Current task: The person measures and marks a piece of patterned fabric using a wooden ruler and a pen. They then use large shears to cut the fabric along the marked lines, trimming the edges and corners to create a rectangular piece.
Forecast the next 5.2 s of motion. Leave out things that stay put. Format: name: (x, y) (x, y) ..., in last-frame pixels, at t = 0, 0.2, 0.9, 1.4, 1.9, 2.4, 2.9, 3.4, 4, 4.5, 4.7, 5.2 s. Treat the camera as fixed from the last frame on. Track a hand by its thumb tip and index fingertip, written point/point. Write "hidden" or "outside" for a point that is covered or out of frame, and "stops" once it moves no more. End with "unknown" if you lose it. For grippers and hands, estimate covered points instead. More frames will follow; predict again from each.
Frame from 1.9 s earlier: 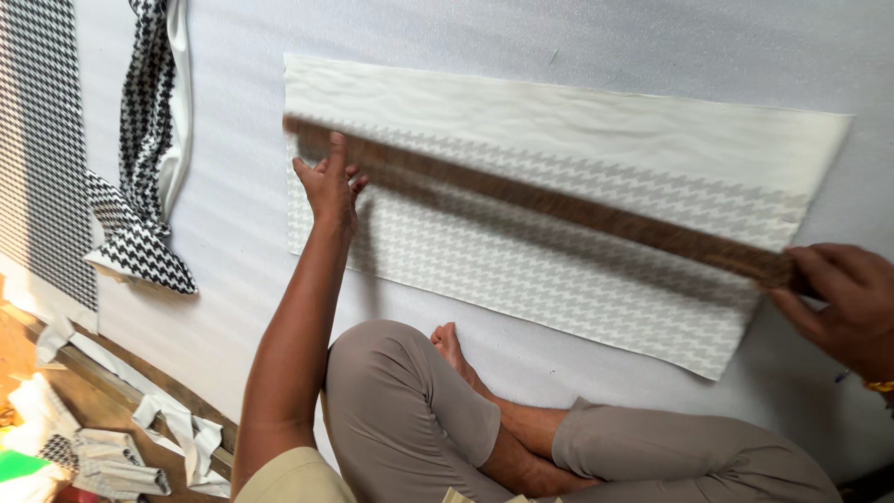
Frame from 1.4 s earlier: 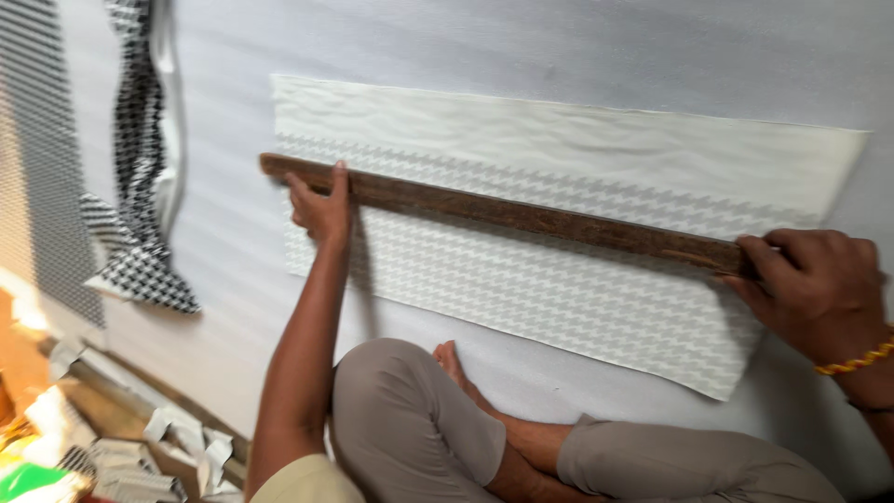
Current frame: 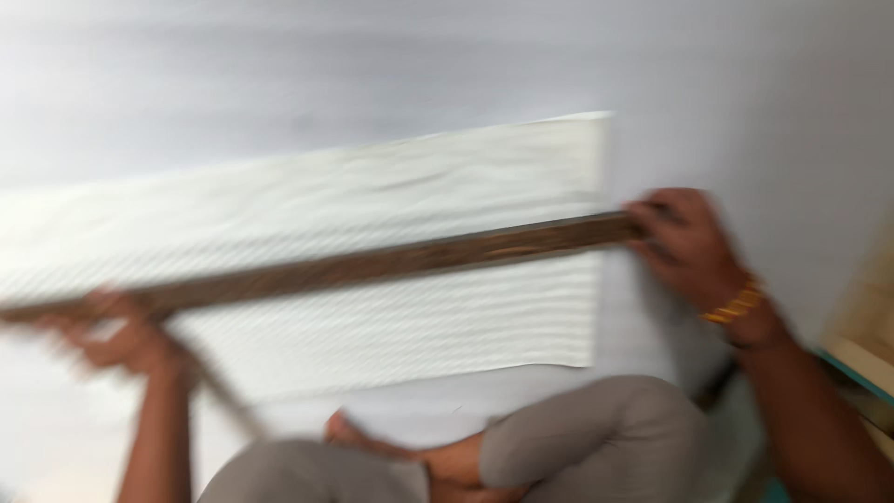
long dark wooden ruler: (349, 268) (383, 258) (381, 257) (348, 256) (350, 255) (383, 238) (392, 246) (346, 242) (380, 253) (751, 92) (772, 120) (753, 191)
blue ballpoint pen: (661, 343) (661, 343) (661, 343) (661, 343) (661, 343) (108, 230) (42, 278) (681, 187) (594, 258) (822, 276) (809, 235) (816, 225)
left hand: (91, 294)/(27, 328) (133, 275)/(54, 316) (138, 270)/(60, 310) (127, 285)/(25, 305) (196, 297)/(143, 310) (253, 255)/(148, 263) (234, 270)/(214, 273) (210, 266)/(154, 289) (207, 247)/(206, 214) (348, 396)/(316, 357) outside outside
right hand: (636, 245)/(630, 208) (624, 240)/(619, 208) (596, 232)/(598, 212) (714, 253)/(736, 259) (694, 260)/(710, 262) (137, 226)/(128, 215) (47, 290)/(71, 280) (654, 191)/(651, 180) (521, 242)/(527, 225) (699, 205)/(735, 201) (718, 170)/(746, 168) (710, 192)/(761, 175)

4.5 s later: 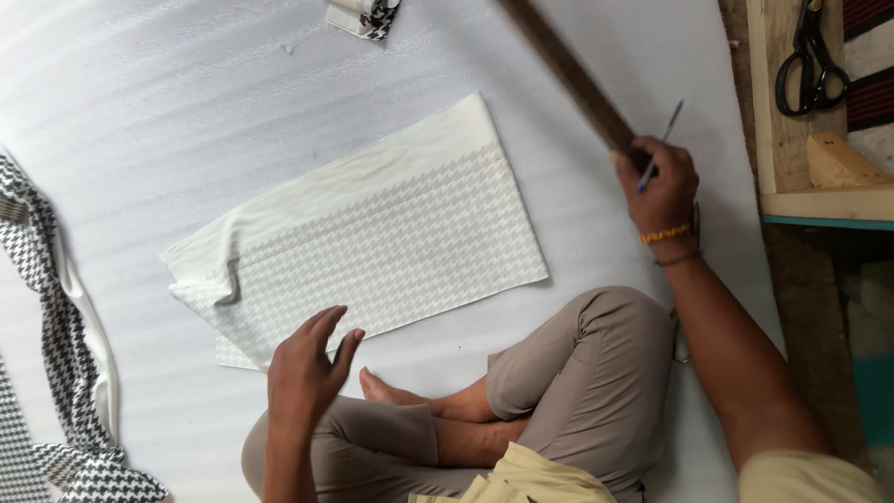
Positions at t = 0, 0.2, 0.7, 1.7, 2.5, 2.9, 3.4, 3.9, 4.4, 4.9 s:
long dark wooden ruler: (559, 59) (621, 75) (649, 126) hidden (645, 71) stops
blue ballpoint pen: (661, 145) (678, 132) (689, 123) hidden (709, 151) (709, 151) (709, 151) (709, 151) (709, 151) hidden
large brass-handled shears: (677, 270) (677, 270) (677, 270) (677, 270) (677, 270) (677, 270) (692, 288) (693, 278) (518, 206) (477, 202)
pale houndstooth fabric panel: (370, 245) (370, 245) (370, 245) (400, 238) (352, 273) (360, 302) stops
left hand: (359, 332)/(340, 312) (229, 487)/(187, 443) outside (257, 332)/(254, 340) (227, 334)/(188, 339) (375, 254)/(363, 232) (445, 257)/(432, 254) (470, 237)/(446, 221) (490, 259)/(457, 245) (499, 270)/(463, 254)
right hand: (613, 154)/(637, 140) (635, 131)/(653, 121) (644, 151)/(670, 122) (566, 197)/(598, 188) (659, 224)/(694, 224) (705, 313)/(720, 306) (726, 314)/(728, 310) (743, 320)/(759, 321) (637, 246)/(666, 222) (609, 241)/(634, 209)

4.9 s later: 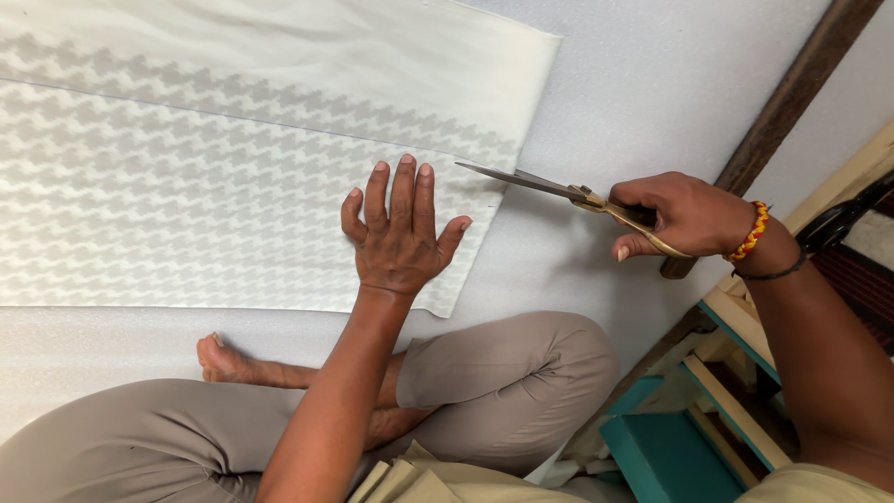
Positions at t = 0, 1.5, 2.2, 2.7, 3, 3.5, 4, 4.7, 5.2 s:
large brass-handled shears: (576, 194) (513, 182) (496, 186) (437, 183) (391, 189) (356, 189) (322, 196) (243, 200) (174, 198)
left hand: (465, 216)/(425, 165) (475, 228)/(437, 187) (478, 227)/(443, 189) (481, 230)/(451, 190) (483, 229)/(453, 189) (486, 231)/(459, 191) (490, 229)/(462, 194) (491, 224)/(462, 191) (493, 222)/(464, 190)
right hand: (612, 259)/(642, 224) (588, 249)/(624, 214) (586, 249)/(624, 214) (558, 236)/(598, 205) (548, 240)/(581, 200) (530, 227)/(569, 191) (528, 228)/(565, 193) (503, 221)/(540, 183) (478, 210)/(518, 174)

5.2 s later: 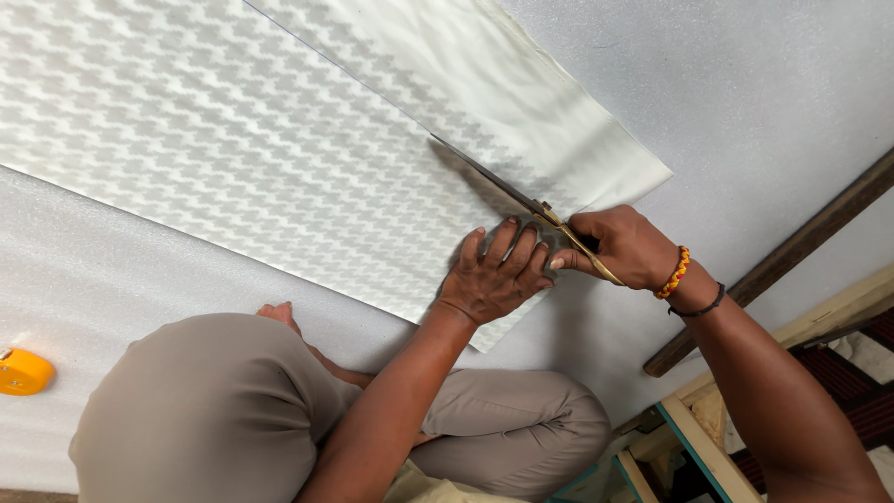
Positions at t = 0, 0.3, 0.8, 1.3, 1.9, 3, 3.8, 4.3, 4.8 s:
large brass-handled shears: (539, 210) (523, 201) (508, 191) (489, 174) (458, 149) (395, 98) (307, 31) (313, 24) (333, 30)
left hand: (550, 280)/(541, 248) (551, 278)/(541, 245) (550, 273)/(542, 239) (549, 274)/(548, 239) (553, 275)/(545, 235) (559, 274)/(551, 239) (563, 270)/(552, 235) (565, 270)/(552, 232) (511, 350)/(517, 300)
right hand: (554, 268)/(585, 249) (547, 270)/(578, 247) (526, 259)/(559, 236) (507, 246)/(541, 223) (473, 222)/(517, 202) (412, 177)/(467, 164) (332, 115)/(408, 123) (333, 114)/(406, 118) (352, 110)/(414, 116)

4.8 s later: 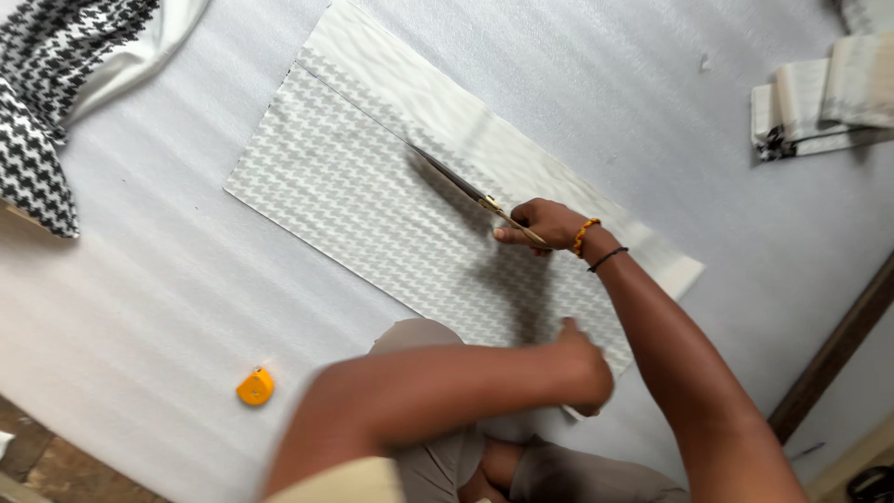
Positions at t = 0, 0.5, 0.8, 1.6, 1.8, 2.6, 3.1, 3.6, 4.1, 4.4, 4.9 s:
large brass-handled shears: (483, 200) (463, 184) (446, 170) (421, 154) (417, 152) (392, 133) (364, 116) (362, 114) (398, 78) (666, 178) (730, 376)
white fabric edge strip: hidden hidden hidden hidden hidden hidden hidden hidden (520, 158) (501, 154) (501, 154)
left hand: (592, 410)/(592, 376) (350, 133)/(314, 89) stops
right hand: (492, 236)/(519, 243) (470, 223)/(505, 232) (460, 210)/(498, 221) (446, 197)/(482, 206) (438, 193)/(478, 202) (414, 174)/(458, 187) (387, 156)/(432, 171) (384, 158)/(432, 166) (417, 114)/(446, 133) (629, 215)/(653, 241) (679, 375)/(700, 404)

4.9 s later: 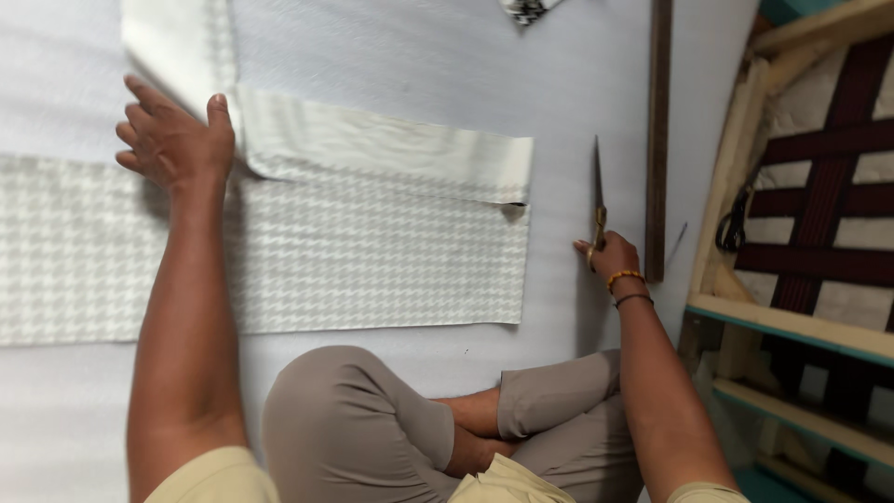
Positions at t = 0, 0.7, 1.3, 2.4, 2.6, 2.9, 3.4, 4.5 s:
pale houndstooth fabric panel: (265, 251) (265, 251) (265, 251) (322, 250) (326, 250) (314, 253) (311, 202) (294, 207)
white fabric edge strip: (286, 133) (402, 155) (527, 13) hidden hidden hidden hidden hidden
left hand: (223, 106)/(131, 81) (358, 146)/(307, 116) outside (4, 215)/outside outside outside (185, 203)/(136, 176) (35, 223)/outside
right hand: (569, 241)/(596, 253) (557, 243)/(584, 254) (553, 240)/(578, 248) (540, 239)/(552, 241) (510, 246)/(524, 254) (500, 248)/(514, 256) (433, 174)/(440, 163) (434, 200)/(432, 177)

